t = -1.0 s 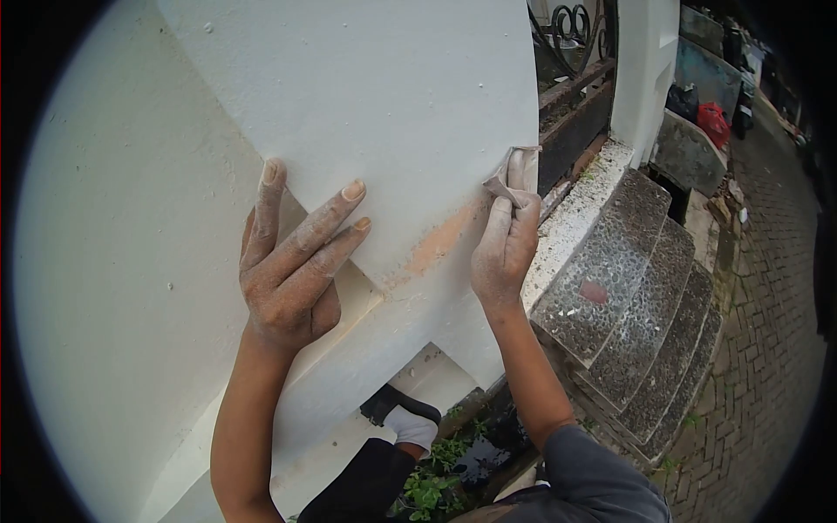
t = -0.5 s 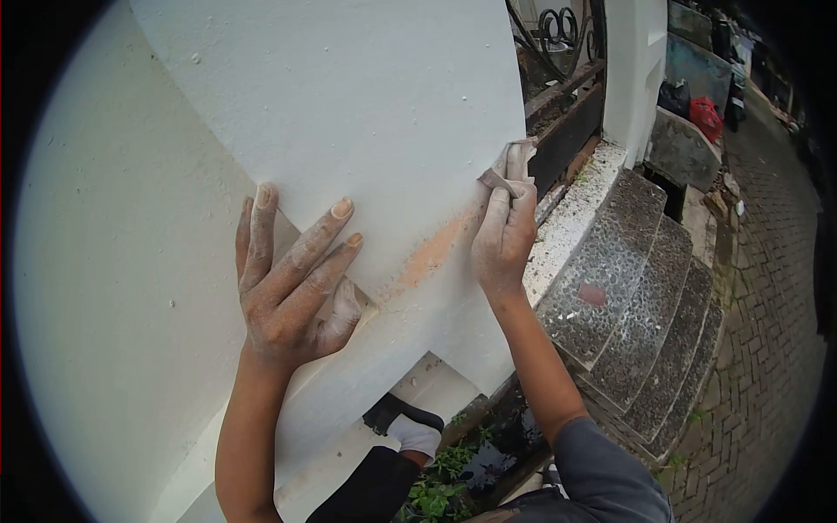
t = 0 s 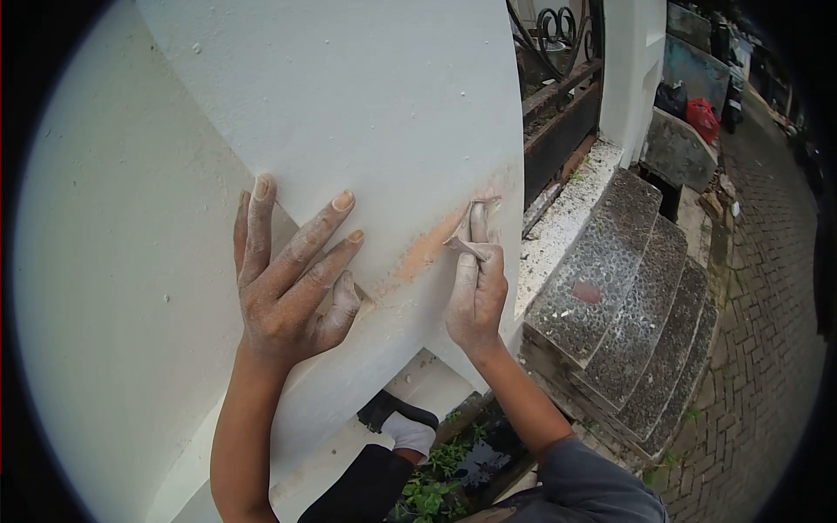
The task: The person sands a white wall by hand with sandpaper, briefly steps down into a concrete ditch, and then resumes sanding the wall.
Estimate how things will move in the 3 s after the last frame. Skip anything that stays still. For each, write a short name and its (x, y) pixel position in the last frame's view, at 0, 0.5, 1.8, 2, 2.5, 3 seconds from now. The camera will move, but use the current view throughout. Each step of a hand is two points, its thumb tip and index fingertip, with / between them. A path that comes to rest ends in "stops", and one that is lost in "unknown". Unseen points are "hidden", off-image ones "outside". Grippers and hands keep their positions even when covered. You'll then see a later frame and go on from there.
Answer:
folded piece of sandpaper: (473, 225) (500, 160) (501, 173) (480, 200) (434, 221) (494, 179)
left hand: (333, 275)/(356, 252) (332, 280)/(362, 256) (327, 276)/(356, 251) (329, 276)/(357, 250) (335, 274)/(366, 244) (312, 265)/(358, 222)
right hand: (483, 222)/(475, 220) (478, 200)/(466, 197) (469, 214)/(463, 212) (466, 216)/(468, 204) (412, 256)/(404, 237) (456, 217)/(453, 198)

